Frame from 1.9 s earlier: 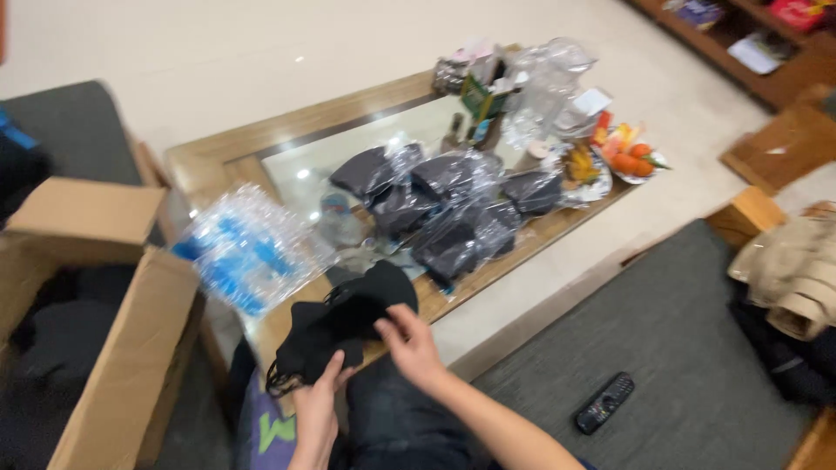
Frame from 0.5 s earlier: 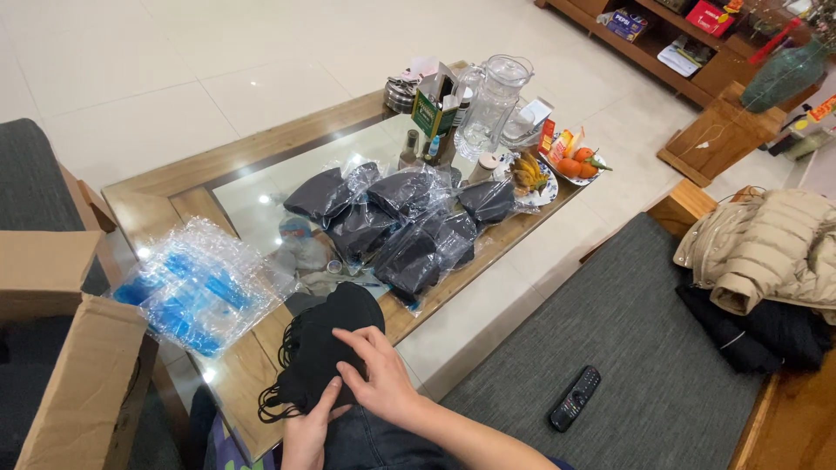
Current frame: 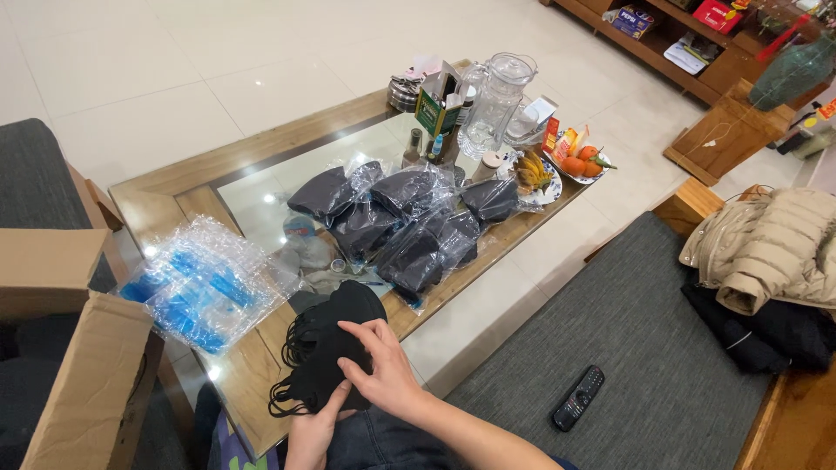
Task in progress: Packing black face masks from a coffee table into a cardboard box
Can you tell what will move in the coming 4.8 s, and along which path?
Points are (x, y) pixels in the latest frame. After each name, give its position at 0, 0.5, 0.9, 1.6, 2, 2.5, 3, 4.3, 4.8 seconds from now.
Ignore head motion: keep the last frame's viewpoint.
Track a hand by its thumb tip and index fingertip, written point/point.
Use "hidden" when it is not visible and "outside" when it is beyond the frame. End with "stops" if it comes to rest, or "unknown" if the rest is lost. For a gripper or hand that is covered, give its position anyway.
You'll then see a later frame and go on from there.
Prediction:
bunch of black face masks: (320, 373) (328, 379) (298, 374) (263, 378) (285, 371) (312, 371) (321, 375) (247, 383) (297, 370)
left hand: (347, 382)/(331, 361) (349, 386)/(335, 368) (335, 381)/(314, 360) (290, 382)/(259, 378) (311, 380)/(287, 381) (341, 386)/(325, 364) (351, 389)/(340, 371) (278, 384)/(256, 375) (318, 383)/(304, 366)
right hand: (343, 360)/(338, 325) (345, 355)/(345, 344) (341, 365)/(339, 360) (367, 335)/(372, 328) (363, 337)/(372, 313) (341, 354)/(335, 331) (342, 356)/(335, 328) (363, 337)/(369, 328) (343, 349)/(336, 328)

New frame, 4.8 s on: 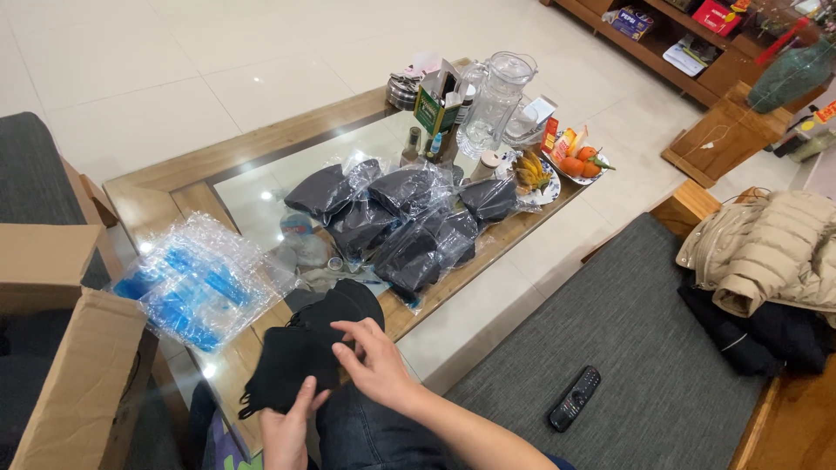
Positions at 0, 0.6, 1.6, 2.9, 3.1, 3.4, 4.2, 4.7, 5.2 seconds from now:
bunch of black face masks: (293, 368) (314, 374) (292, 374) (290, 371) (297, 370) (303, 364) (289, 367) (296, 366) (266, 374)
left hand: (313, 381)/(300, 364) (337, 391)/(334, 376) (323, 385)/(309, 364) (316, 385)/(304, 374) (319, 384)/(313, 375) (324, 382)/(311, 363) (317, 381)/(308, 369) (328, 384)/(318, 368) (299, 382)/(287, 375)
right hand: (339, 347)/(333, 327) (333, 359)/(323, 331) (330, 369)/(328, 364) (362, 336)/(369, 325) (363, 335)/(369, 317) (343, 347)/(336, 329) (326, 373)/(324, 363) (334, 366)/(331, 359) (351, 337)/(353, 335)

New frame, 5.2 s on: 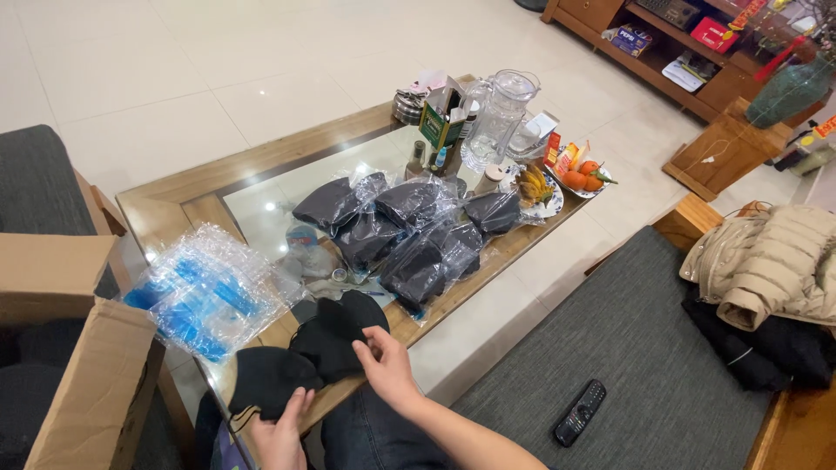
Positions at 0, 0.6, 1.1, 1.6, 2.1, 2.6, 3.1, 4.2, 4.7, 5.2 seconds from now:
bunch of black face masks: (272, 380) (285, 376) (295, 376) (302, 374) (299, 377) hidden hidden hidden hidden hidden
stack of black face masks: (342, 334) (342, 334) (342, 334) (342, 334) (342, 334) (342, 334) (342, 334) (346, 345) (339, 362) (345, 356)
left hand: (304, 389)/(292, 381) (305, 385)/(299, 379) (312, 387)/(309, 379) (322, 389)/(314, 377) (319, 387)/(312, 378) (306, 386)/(296, 375) (311, 379)/(304, 364) (335, 356)/(306, 312) (335, 361)/(327, 314) (340, 363)/(342, 323)
right hand: (356, 344)/(358, 342) (367, 344)/(370, 322) (364, 340)/(370, 319) (340, 359)/(334, 351) (334, 378)/(330, 369) (365, 340)/(369, 337) (365, 340)/(377, 311) (355, 355)/(367, 327) (360, 361)/(354, 336) (365, 361)/(365, 330)

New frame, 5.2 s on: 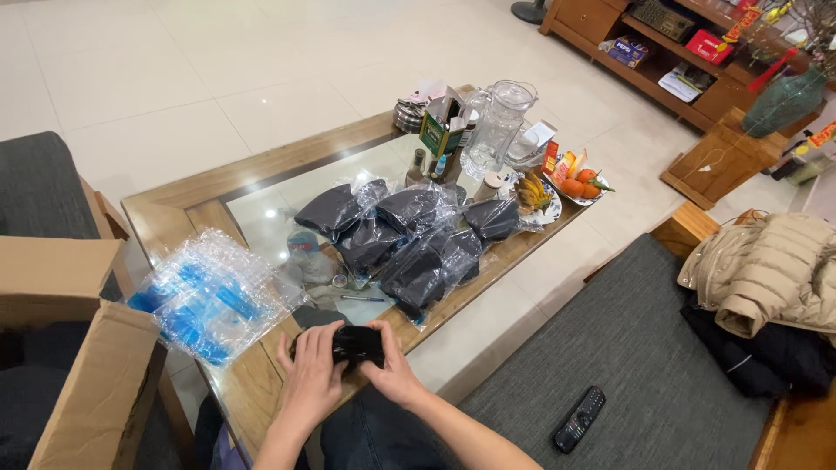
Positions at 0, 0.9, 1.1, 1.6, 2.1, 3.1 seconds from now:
left hand: (340, 367)/(342, 328) (361, 372)/(352, 329) (355, 371)/(350, 325) (359, 374)/(347, 322) (350, 374)/(348, 323) (329, 348)/(294, 330)
right hand: (365, 365)/(365, 334) (369, 362)/(367, 334) (368, 365)/(365, 337) (364, 367)/(357, 337) (366, 365)/(357, 340) (354, 363)/(345, 337)

